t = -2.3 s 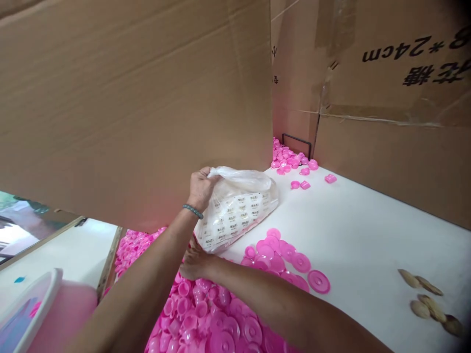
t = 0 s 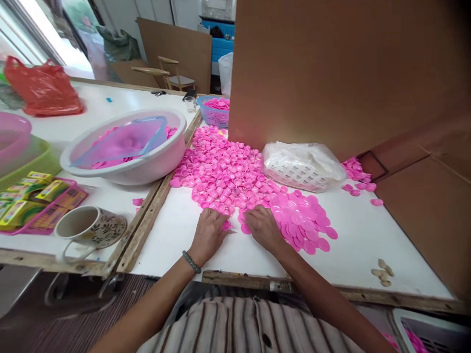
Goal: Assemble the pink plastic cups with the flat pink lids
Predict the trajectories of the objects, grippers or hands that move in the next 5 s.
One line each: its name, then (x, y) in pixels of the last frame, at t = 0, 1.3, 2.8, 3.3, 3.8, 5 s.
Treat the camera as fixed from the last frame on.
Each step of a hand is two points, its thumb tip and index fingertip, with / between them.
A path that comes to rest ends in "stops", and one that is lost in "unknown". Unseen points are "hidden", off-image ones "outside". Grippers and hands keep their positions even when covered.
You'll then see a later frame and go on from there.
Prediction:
flat pink lid: (226, 226) (230, 236) (223, 245) (222, 244) (223, 238) (224, 234)
small pink cup: hidden (226, 231) (219, 238) (219, 237) hidden (225, 226)
left hand: (232, 229)/(231, 217) (221, 240)/(223, 231) (224, 242)/(215, 238) (226, 236)/(217, 231) (228, 244)/(217, 237) (221, 230)/(225, 235)
right hand: (247, 218)/(244, 219) (232, 231)/(228, 234) (223, 247)/(217, 240) (221, 247)/(220, 237) (226, 242)/(222, 243) (233, 232)/(225, 228)

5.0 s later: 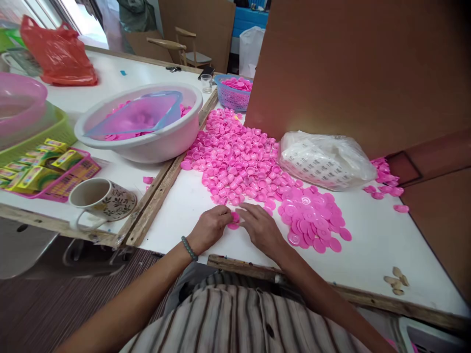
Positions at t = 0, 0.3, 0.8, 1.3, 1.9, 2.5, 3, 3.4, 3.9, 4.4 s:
flat pink lid: (233, 223) (233, 224) (229, 228) (229, 232) (223, 232) (223, 229) (226, 230) (228, 225) (230, 225) hidden
small pink cup: (235, 215) (236, 218) (228, 223) (232, 224) (221, 228) (218, 225) hidden hidden hidden hidden
left hand: (230, 219)/(233, 224) (232, 229)/(231, 213) (229, 228)/(229, 215) (233, 227)/(232, 219) (223, 233)/(224, 218) (222, 231)/(223, 217) (228, 221)/(221, 219) (228, 223)/(222, 221) (228, 225)/(222, 222) (235, 232)/(234, 230)
right hand: (243, 222)/(235, 217) (241, 222)/(234, 224) (236, 233)/(228, 230) (237, 221)/(237, 229) (232, 233)/(227, 239) (229, 224)/(227, 230) (226, 231)/(225, 227) (225, 231)/(229, 225) (222, 234)/(228, 232) (265, 216)/(259, 213)

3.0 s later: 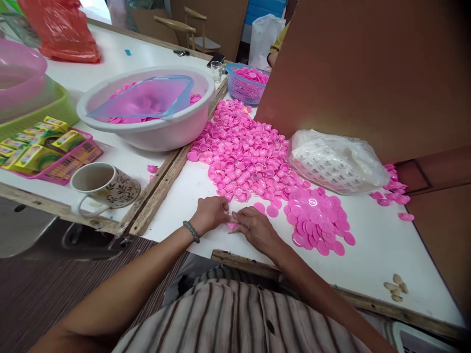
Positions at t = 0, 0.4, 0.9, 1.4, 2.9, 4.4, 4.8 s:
flat pink lid: (232, 225) (234, 220) (237, 220) hidden (193, 206) stops
small pink cup: hidden hidden hidden hidden (244, 213) (232, 223) (235, 221)
left hand: (234, 216)/(227, 213) (235, 218)/(228, 215) (235, 220)/(228, 216) (243, 228)/(241, 226) (242, 219)/(245, 207) (233, 227)/(237, 212) (234, 228)/(237, 215)
right hand: (232, 226)/(231, 222) (232, 226)/(235, 221) (228, 229)/(234, 227) (274, 213)/(267, 210) (254, 216)/(249, 222) (241, 228)/(238, 233) (240, 222)/(236, 223)

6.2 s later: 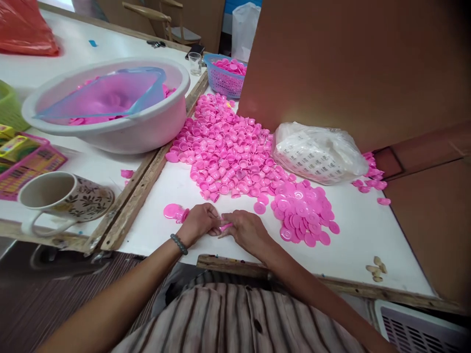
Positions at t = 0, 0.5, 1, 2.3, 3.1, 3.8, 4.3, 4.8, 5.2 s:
small pink cup: (183, 216) (183, 216) (183, 216) (183, 216) (183, 216) (183, 216) (183, 216) (186, 211) (178, 182)
flat pink lid: hidden (246, 220) (235, 221) (232, 218) (229, 227) (231, 232) (230, 233) (204, 230) (199, 223)
left hand: (231, 223)/(218, 218) (216, 221)/(213, 213) (232, 223)/(231, 215) (230, 221)/(233, 205) (227, 224)/(224, 220) (233, 227)/(226, 219) (233, 226)/(225, 224) (212, 234)/(207, 225) (210, 225)/(205, 216)
right hand: (227, 228)/(224, 226) (251, 223)/(246, 221) (242, 197)/(235, 199) (238, 225)/(230, 220) (230, 223)/(232, 227) (230, 234)/(232, 229) (233, 233)/(230, 235) (218, 206)/(216, 206) (260, 214)/(254, 210)

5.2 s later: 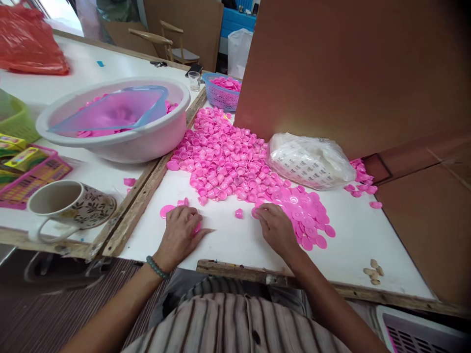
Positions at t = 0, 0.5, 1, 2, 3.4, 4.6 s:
small pink cup: (239, 213) (237, 209) (249, 220) hidden (233, 234) hidden
flat pink lid: (256, 212) (254, 218) (251, 223) (240, 230) (235, 241) (203, 226)
left hand: (208, 230)/(203, 220) (214, 232)/(210, 223) (247, 228)/(249, 217) (238, 234)/(233, 228) (239, 235)/(229, 229) (244, 220)/(245, 208)
right hand: (256, 217)/(251, 214) (236, 212)/(241, 219) (259, 221)/(253, 226) (242, 235)/(237, 226) (236, 238)/(234, 235) (256, 219)/(249, 223)

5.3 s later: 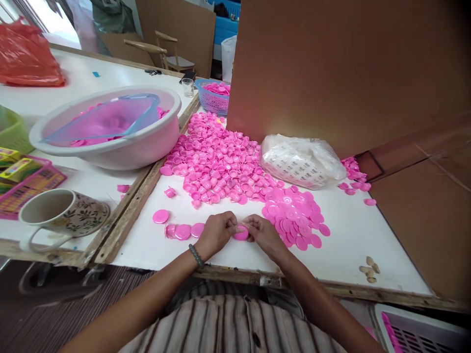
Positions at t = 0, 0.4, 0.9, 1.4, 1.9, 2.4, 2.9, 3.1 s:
flat pink lid: (241, 232) (241, 235) (240, 243) (236, 244) (234, 244) hidden hidden hidden
left hand: (239, 229)/(236, 227) (242, 231)/(234, 226) (240, 234)/(235, 227) (235, 245)/(232, 239) (231, 247)/(230, 241) (220, 239)/(221, 236) (233, 222)/(232, 210) (231, 219)/(232, 210)
right hand: (245, 223)/(242, 225) (241, 237)/(238, 232) (242, 238)/(237, 228) (238, 249)/(237, 250) (238, 242)/(237, 245) (241, 211)/(237, 213) (243, 210)/(240, 216) (243, 217)/(237, 219)

